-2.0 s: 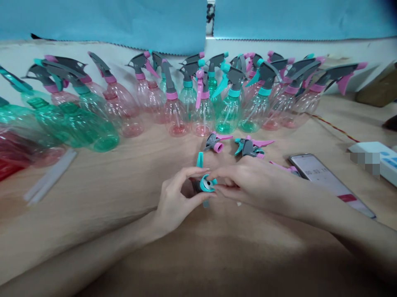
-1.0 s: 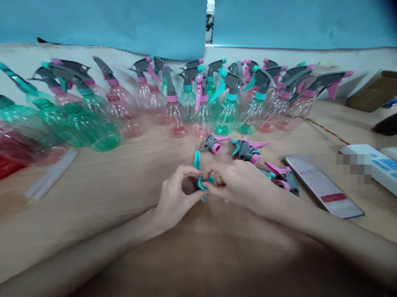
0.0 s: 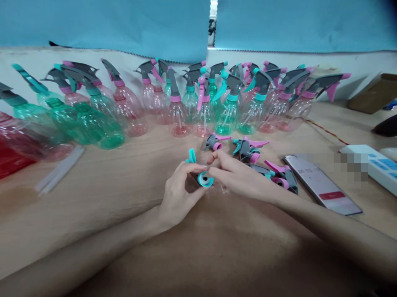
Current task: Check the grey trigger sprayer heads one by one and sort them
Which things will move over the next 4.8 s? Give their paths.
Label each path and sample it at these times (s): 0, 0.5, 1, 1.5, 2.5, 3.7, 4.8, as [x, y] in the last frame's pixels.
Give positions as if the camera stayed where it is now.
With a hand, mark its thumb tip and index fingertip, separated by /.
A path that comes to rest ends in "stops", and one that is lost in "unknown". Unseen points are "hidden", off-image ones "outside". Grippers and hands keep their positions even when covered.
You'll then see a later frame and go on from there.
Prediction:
grey sprayer head with teal trigger: [201, 176] [215, 181] [278, 174] [274, 145] [256, 154] [223, 170] hidden
grey sprayer head with pink trigger: [214, 143] [214, 143] [214, 143] [215, 143] [178, 142] [170, 144] [170, 144]
left hand: [207, 183]/[206, 171] [221, 192]/[221, 172] [281, 185]/[292, 156] [215, 148]/[223, 141] [183, 149]/[182, 143] [226, 176]/[224, 169] unknown
right hand: [208, 173]/[209, 169] [225, 190]/[215, 170] [281, 174]/[271, 169] [269, 149]/[273, 147] [253, 170]/[249, 154] [245, 176]/[239, 165] [235, 184]/[237, 182]

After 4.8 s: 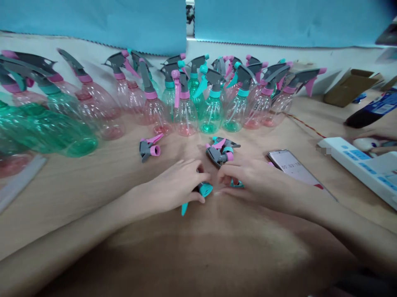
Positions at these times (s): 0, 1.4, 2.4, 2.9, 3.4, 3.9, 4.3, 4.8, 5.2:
right hand: [219, 190]/[221, 187] [192, 175]/[190, 169] [197, 181]/[194, 174] [198, 177]/[199, 182] [194, 179]/[188, 177] [193, 181]/[191, 172] [199, 178]/[197, 182] [197, 178]/[195, 180] [199, 178]/[194, 175]

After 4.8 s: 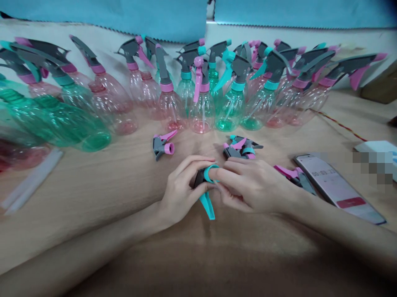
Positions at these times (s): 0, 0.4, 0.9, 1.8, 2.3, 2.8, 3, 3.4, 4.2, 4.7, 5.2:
grey sprayer head with teal trigger: [204, 179] [204, 181] [206, 181] [206, 178] [207, 179] [208, 180] [207, 181] [208, 181] [209, 187] [206, 183] [205, 179]
white round washer: hidden hidden [217, 178] [227, 160] [213, 175] [214, 175] [214, 176] [213, 176] hidden hidden hidden
left hand: [212, 181]/[217, 168] [214, 182]/[217, 170] [213, 183]/[220, 169] [222, 185]/[212, 167] [223, 190]/[215, 168] [223, 190]/[215, 168] [223, 189]/[217, 169] [223, 187]/[217, 169] [225, 195]/[221, 175] [224, 193]/[218, 171] [216, 181]/[214, 165]
right hand: [221, 184]/[216, 184] [221, 182]/[215, 178] [225, 182]/[227, 188] [234, 166]/[231, 174] [223, 176]/[228, 179] [225, 178]/[221, 160] [228, 179]/[219, 158] [227, 181]/[215, 153] [228, 188]/[209, 160] [225, 184]/[213, 160] [220, 173]/[213, 166]

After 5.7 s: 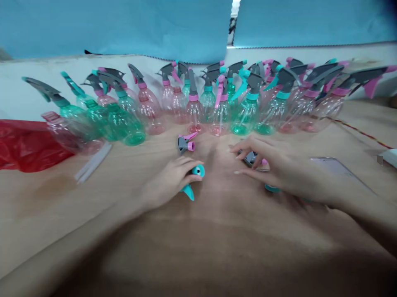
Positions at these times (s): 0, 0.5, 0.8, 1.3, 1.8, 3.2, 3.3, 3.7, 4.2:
grey sprayer head with teal trigger: [193, 176] [149, 160] [137, 156] stops
grey sprayer head with pink trigger: [251, 158] [251, 158] [251, 158] [251, 158] [255, 153] [220, 168] [221, 169] [219, 173] [213, 166]
left hand: [201, 177]/[203, 170] [163, 164]/[170, 159] [210, 171]/[214, 166] [254, 165]/[257, 162] [259, 162]/[256, 154] [227, 179]/[224, 169] [228, 180]/[225, 170] [229, 183]/[226, 170] [219, 176]/[220, 162]
right hand: [243, 168]/[234, 156] [262, 161]/[263, 146] [280, 187]/[273, 173] [311, 186]/[306, 174] [300, 193]/[293, 179] [246, 192]/[235, 180] [245, 196]/[232, 176] [237, 196]/[229, 186] [224, 189]/[224, 189]

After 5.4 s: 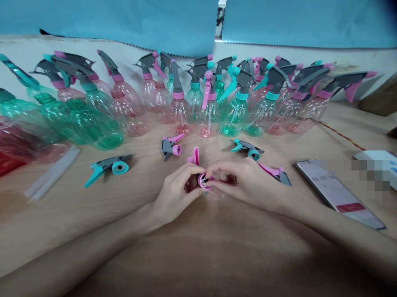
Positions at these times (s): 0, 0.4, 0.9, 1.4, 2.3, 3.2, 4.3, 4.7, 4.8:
white round washer: [204, 180] [209, 186] [213, 188] [208, 174] [212, 176] [209, 183] hidden hidden [221, 137]
left hand: [208, 188]/[207, 177] [211, 191]/[209, 182] [213, 192]/[211, 182] [208, 187]/[207, 172] [215, 192]/[209, 178] [216, 196]/[212, 180] [217, 196]/[213, 181] [213, 195]/[212, 185] [213, 195]/[213, 184]
right hand: [208, 186]/[207, 182] [214, 184]/[208, 189] [220, 183]/[215, 191] [219, 177]/[213, 181] [222, 177]/[210, 181] [219, 185]/[211, 171] [220, 190]/[209, 167] [217, 190]/[207, 166] [217, 190]/[209, 171]

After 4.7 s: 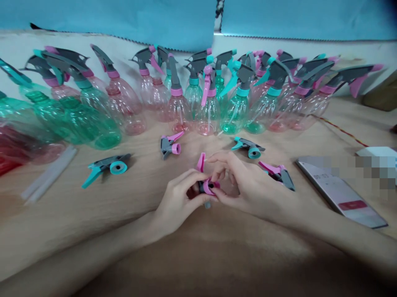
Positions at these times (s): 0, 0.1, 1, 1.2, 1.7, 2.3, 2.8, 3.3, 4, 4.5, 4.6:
grey sprayer head with teal trigger: [252, 188] [252, 188] [252, 188] [252, 188] [252, 188] [271, 186] [249, 178] [236, 179] [225, 165] [220, 163] [220, 164]
grey sprayer head with pink trigger: [205, 186] [205, 185] [139, 203] [127, 203] [130, 185] [129, 181] stops
grey sprayer head with pink trigger: [280, 175] [280, 175] [280, 175] [280, 175] [280, 175] [286, 184] [282, 182] [279, 190] stops
white round washer: hidden [221, 135] hidden hidden [217, 204] [222, 204] stops
left hand: [214, 195]/[212, 185] [213, 195]/[213, 184] [145, 205]/[157, 186] [131, 205]/[145, 189] [135, 185]/[146, 178] [239, 190]/[253, 183] [241, 190]/[247, 179] [239, 190]/[235, 174] [227, 174]/[220, 167] [227, 175]/[223, 165] [226, 176]/[223, 165]
right hand: [217, 191]/[206, 166] [217, 190]/[209, 171] [212, 150]/[218, 148] [206, 165]/[214, 158] [222, 253]/[215, 218] [286, 196]/[276, 177] [279, 193]/[269, 178] [269, 181]/[278, 181] [231, 180]/[228, 183] [229, 165]/[220, 172] [229, 164]/[220, 170]

